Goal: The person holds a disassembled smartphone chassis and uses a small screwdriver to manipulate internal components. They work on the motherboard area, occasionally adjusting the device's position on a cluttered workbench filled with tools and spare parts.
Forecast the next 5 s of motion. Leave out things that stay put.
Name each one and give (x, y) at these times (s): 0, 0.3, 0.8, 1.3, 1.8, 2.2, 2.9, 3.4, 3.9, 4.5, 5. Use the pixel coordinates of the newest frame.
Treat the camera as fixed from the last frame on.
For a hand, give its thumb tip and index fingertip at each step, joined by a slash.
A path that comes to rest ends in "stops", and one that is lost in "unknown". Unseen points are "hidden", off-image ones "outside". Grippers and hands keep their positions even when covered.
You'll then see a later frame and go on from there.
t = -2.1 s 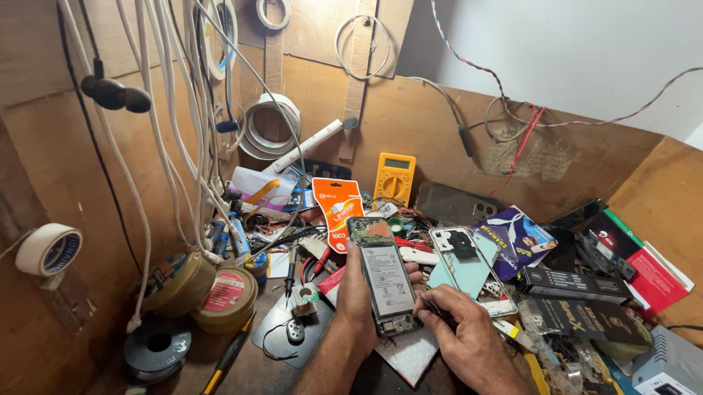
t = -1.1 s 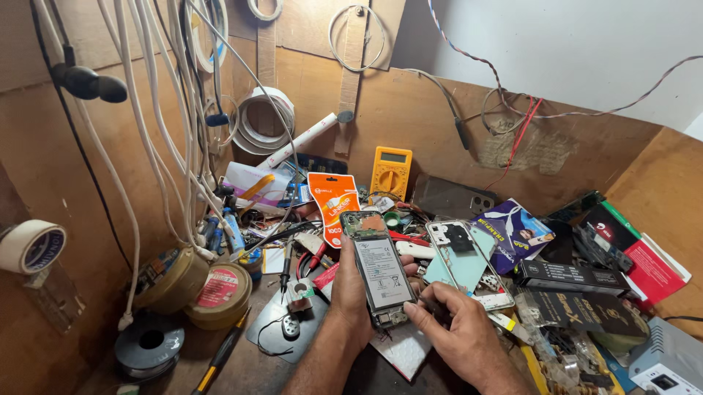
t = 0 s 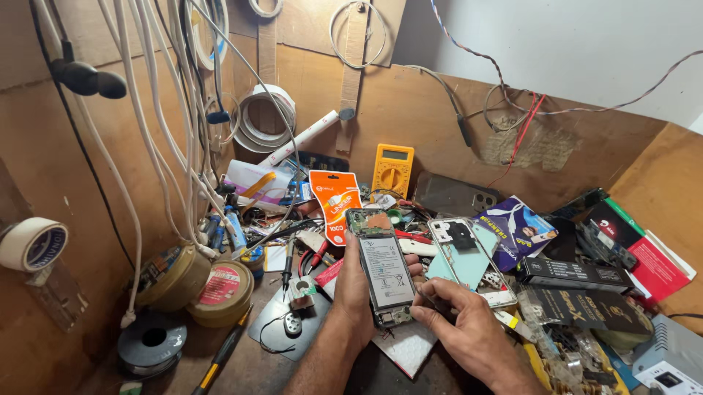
thin metal tweezers-like tool: (439, 307) (439, 308) (445, 308) (449, 311) (452, 310) (453, 306) (455, 306) (469, 293) (489, 289) (458, 280) (437, 305)
left hand: (342, 236)/(404, 246) (342, 235)/(407, 250) (340, 236)/(403, 245) (339, 237)/(403, 245) (338, 239)/(401, 243) (338, 239)/(399, 243) (336, 239)/(397, 244) (335, 238)/(397, 244) (338, 238)/(401, 241) (333, 242)/(388, 237) (328, 240)/(387, 237)
right hand: (414, 312)/(419, 308) (414, 311)/(418, 306) (422, 309)/(431, 309) (425, 317)/(435, 318) (426, 311)/(437, 319) (429, 302)/(436, 313) (428, 304)/(437, 316) (450, 290)/(449, 297) (461, 284)/(469, 278) (451, 284)/(448, 279) (430, 302)/(430, 296)

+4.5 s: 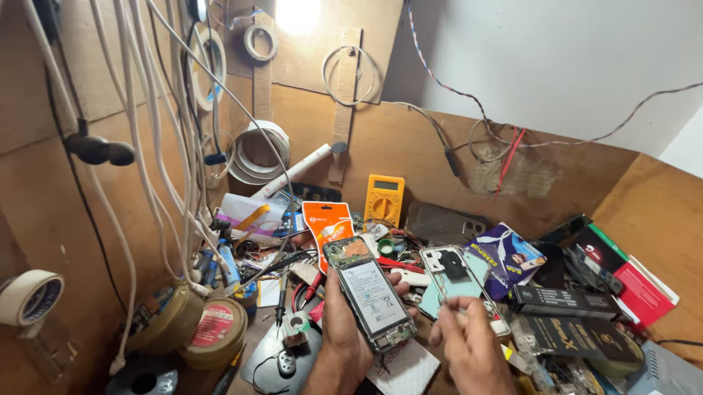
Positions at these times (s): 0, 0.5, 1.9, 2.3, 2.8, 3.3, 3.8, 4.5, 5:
thin metal tweezers-like tool: (451, 307) (432, 333) (432, 341) (433, 341) (432, 345) (431, 346) (431, 341) (445, 316) (440, 321)
right hand: (445, 312)/(442, 306) (424, 330)/(425, 324) (418, 337)/(420, 327) (417, 337)/(420, 328) (415, 337)/(418, 326) (415, 339)/(418, 330) (417, 335)/(419, 323) (411, 330)/(419, 321) (409, 332)/(416, 322)

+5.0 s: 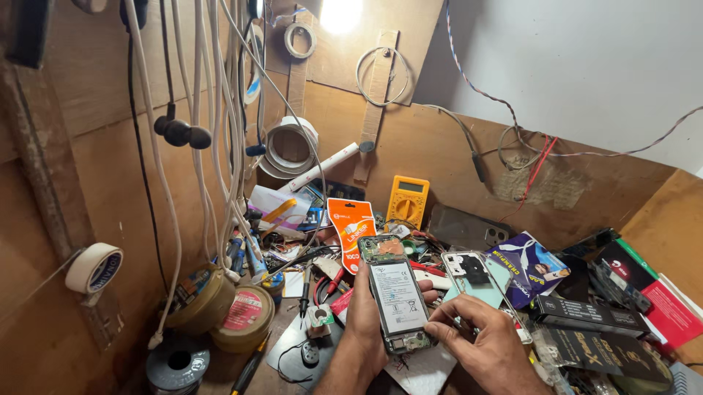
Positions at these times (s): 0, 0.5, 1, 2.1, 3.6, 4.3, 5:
opened smartphone chassis with battery: (395, 293) (398, 296) (399, 299) (400, 298) (390, 289) (378, 280) (377, 280)
thin metal tweezers-like tool: (460, 323) (466, 316) (465, 308) (471, 315) (468, 330) (448, 338) (443, 340)
left hand: (360, 266)/(414, 269) (361, 267)/(411, 268) (367, 270)/(414, 273) (360, 270)/(409, 272) (351, 263)/(404, 262) (338, 262)/(385, 251) (338, 263)/(383, 251)
right hand: (429, 331)/(435, 322) (435, 318)/(436, 321) (437, 318)/(437, 320) (437, 320)/(439, 326) (450, 320)/(445, 326) (433, 330)/(439, 323) (425, 330)/(431, 322)

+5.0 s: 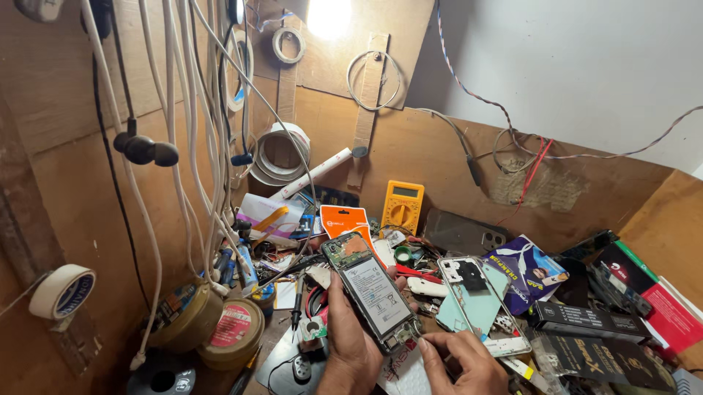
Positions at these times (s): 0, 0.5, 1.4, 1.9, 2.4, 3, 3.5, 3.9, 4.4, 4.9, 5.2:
thin metal tweezers-like tool: (439, 351) (434, 355) (437, 350) (432, 354) (430, 355) (431, 355) (429, 355) (434, 347) (464, 337) (458, 345) (462, 354)
right hand: (421, 342)/(427, 333) (417, 346)/(427, 335) (417, 338)/(427, 340) (411, 341)/(422, 339) (411, 341)/(421, 337) (411, 339)/(423, 337) (412, 338)/(424, 337) (417, 334)/(429, 335) (446, 324)/(445, 332) (441, 329)/(435, 337) (439, 329)/(436, 336)

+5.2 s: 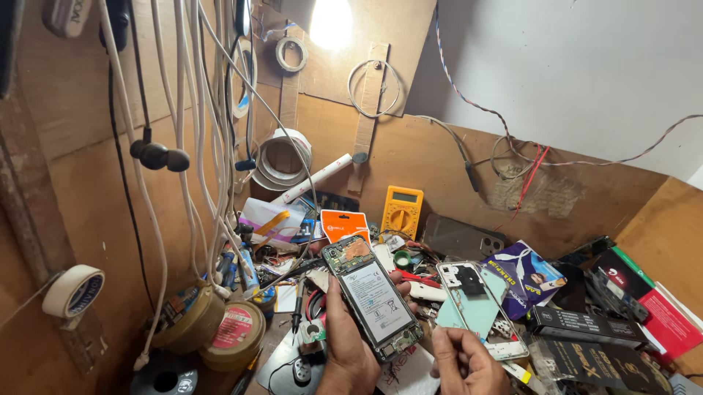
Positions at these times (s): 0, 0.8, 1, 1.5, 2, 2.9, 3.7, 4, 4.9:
opened smartphone chassis with battery: (372, 297) (372, 302) (377, 298) (384, 301) (403, 358) (378, 369) stops
thin metal tweezers-like tool: (459, 355) (461, 353) (454, 356) (460, 352) (492, 340) (452, 359) (448, 364) (445, 362) (444, 351)
left hand: (329, 276)/(385, 266) (327, 280)/(378, 263) (326, 278)/(379, 261) (334, 271)/(386, 255) (364, 318)/(364, 301) (340, 371)/(351, 343) (342, 374)/(352, 354) (343, 372)/(354, 349) (346, 375)/(357, 348)
right hand: (437, 331)/(434, 338) (439, 336)/(440, 343) (429, 339)/(431, 343) (432, 344)/(426, 346) (467, 328)/(449, 336) (433, 347)/(427, 335) (429, 359)/(433, 359) (426, 356)/(431, 359) (427, 353)/(431, 358)

